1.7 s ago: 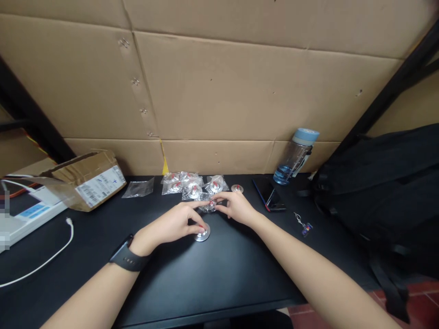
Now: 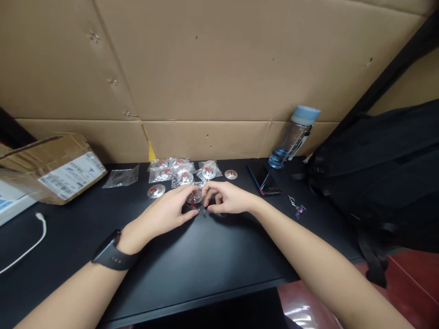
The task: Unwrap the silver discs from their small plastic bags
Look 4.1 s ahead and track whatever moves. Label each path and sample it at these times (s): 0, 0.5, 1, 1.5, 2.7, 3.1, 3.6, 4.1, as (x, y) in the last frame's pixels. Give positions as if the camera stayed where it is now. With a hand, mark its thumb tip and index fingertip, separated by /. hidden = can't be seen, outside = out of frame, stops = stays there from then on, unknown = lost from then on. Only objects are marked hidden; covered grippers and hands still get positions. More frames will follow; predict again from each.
silver disc in clear plastic bag: (195, 197) (198, 195) (200, 196) (201, 199) (201, 191) (201, 199) (201, 187) (202, 186)
left hand: (195, 211)/(201, 195) (196, 202)/(192, 203) (198, 197)/(190, 199) (191, 199)/(199, 195) (194, 188)/(193, 188) (195, 195)/(198, 196) (192, 190)/(188, 193) (157, 193)/(161, 195)
right hand: (210, 210)/(201, 200) (205, 195)/(204, 196) (211, 195)/(212, 200) (210, 200)/(201, 199) (208, 183)/(210, 183) (210, 203)/(201, 197) (209, 187)/(210, 182) (233, 177)/(227, 179)

